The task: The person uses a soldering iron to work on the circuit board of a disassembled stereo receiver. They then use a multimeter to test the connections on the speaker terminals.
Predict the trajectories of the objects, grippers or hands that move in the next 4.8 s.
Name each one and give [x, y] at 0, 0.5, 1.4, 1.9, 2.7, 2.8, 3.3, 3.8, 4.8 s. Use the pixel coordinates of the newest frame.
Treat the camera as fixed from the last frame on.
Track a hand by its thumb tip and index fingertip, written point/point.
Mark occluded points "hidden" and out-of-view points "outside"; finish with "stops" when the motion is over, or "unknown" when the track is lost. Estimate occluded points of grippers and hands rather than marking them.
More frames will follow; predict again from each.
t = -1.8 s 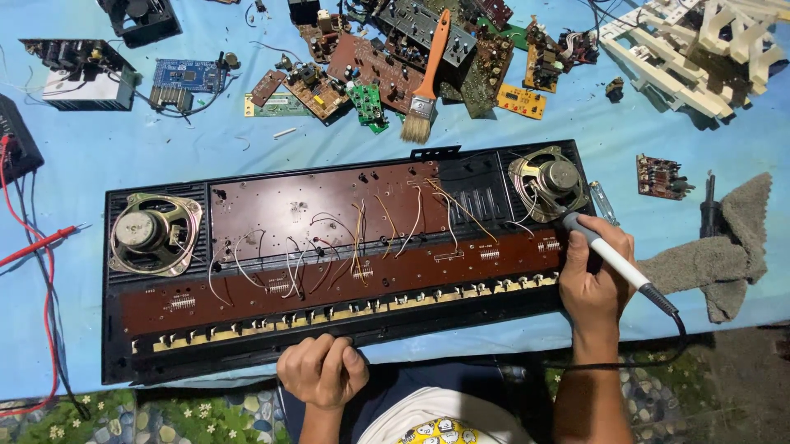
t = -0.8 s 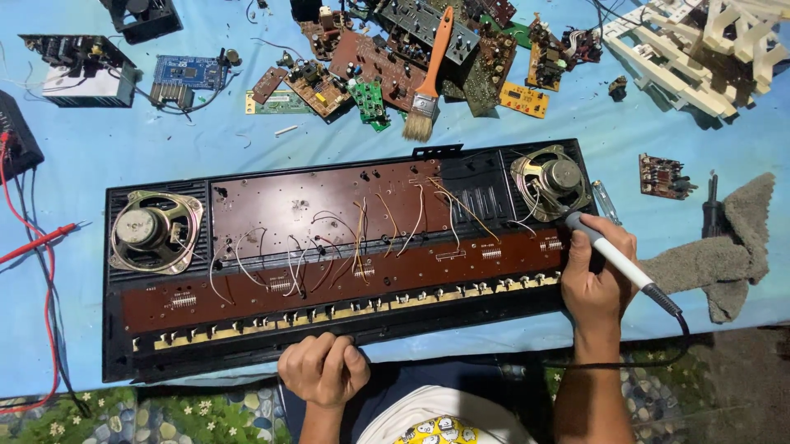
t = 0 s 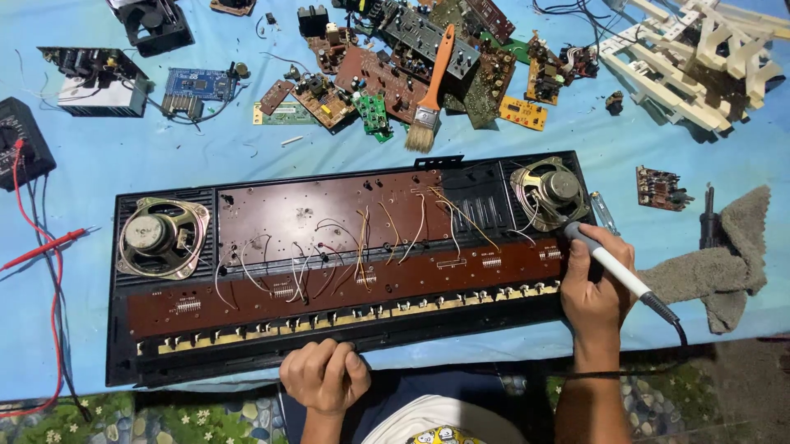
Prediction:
white-handled soldering iron: [612, 265] [639, 281] [628, 278] stops
right hand: [576, 242]/[585, 227] [605, 255]/[607, 245] [586, 257]/[586, 250] stops

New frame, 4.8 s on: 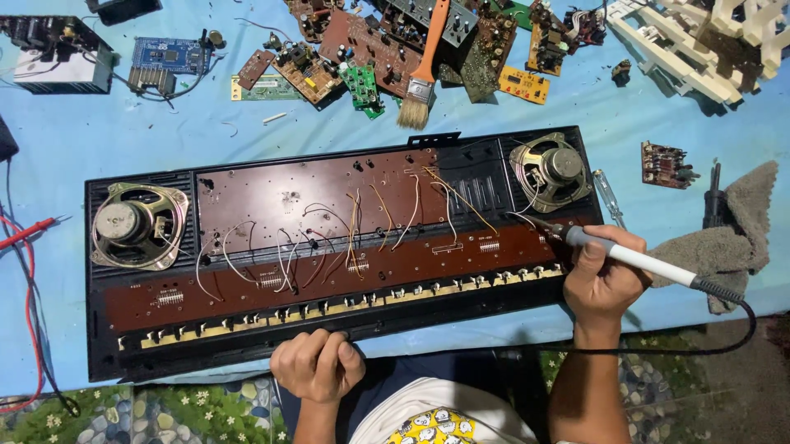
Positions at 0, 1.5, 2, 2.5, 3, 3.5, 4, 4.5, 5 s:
left hand: [341, 337]/[342, 334] [341, 338]/[342, 335] [340, 341]/[342, 339] [317, 311]/[316, 300] [337, 298]/[332, 305] [332, 296]/[330, 301] [332, 295]/[330, 302] [337, 308]/[333, 308] [337, 308]/[332, 309]

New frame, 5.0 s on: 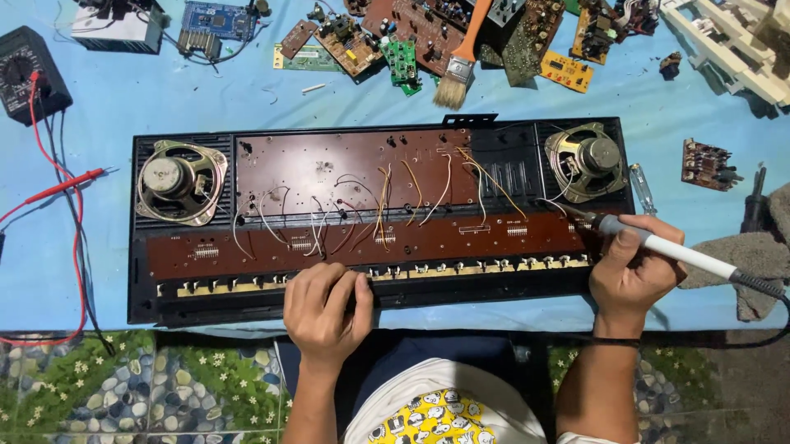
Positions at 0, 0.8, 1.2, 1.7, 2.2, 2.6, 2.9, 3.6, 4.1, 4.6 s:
white-handled soldering iron: [673, 249] [663, 243] [671, 244] [666, 244] [668, 243] [667, 241] [665, 239] [662, 233] stops
right hand: [631, 226]/[628, 218] [622, 220]/[619, 214] [632, 222]/[629, 215] [626, 221]/[626, 216] [626, 219]/[627, 213] [629, 220]/[625, 212] [627, 217]/[623, 210] [622, 213]/[623, 205] stops

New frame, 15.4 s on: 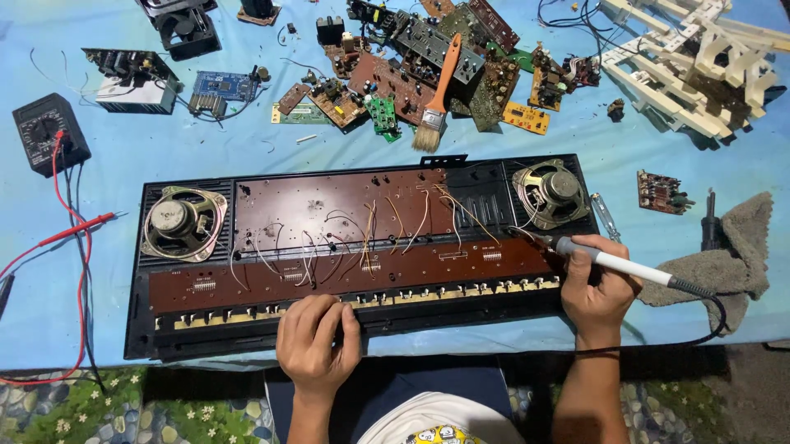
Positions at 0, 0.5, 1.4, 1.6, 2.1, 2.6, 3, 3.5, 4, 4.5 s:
white-handled soldering iron: [617, 263] [619, 265] [651, 282] [657, 286] [651, 283] [644, 281] stops
right hand: [577, 246]/[578, 240] [576, 248]/[579, 242] [623, 263]/[612, 251] [629, 269]/[616, 256] [623, 265]/[608, 257] stops

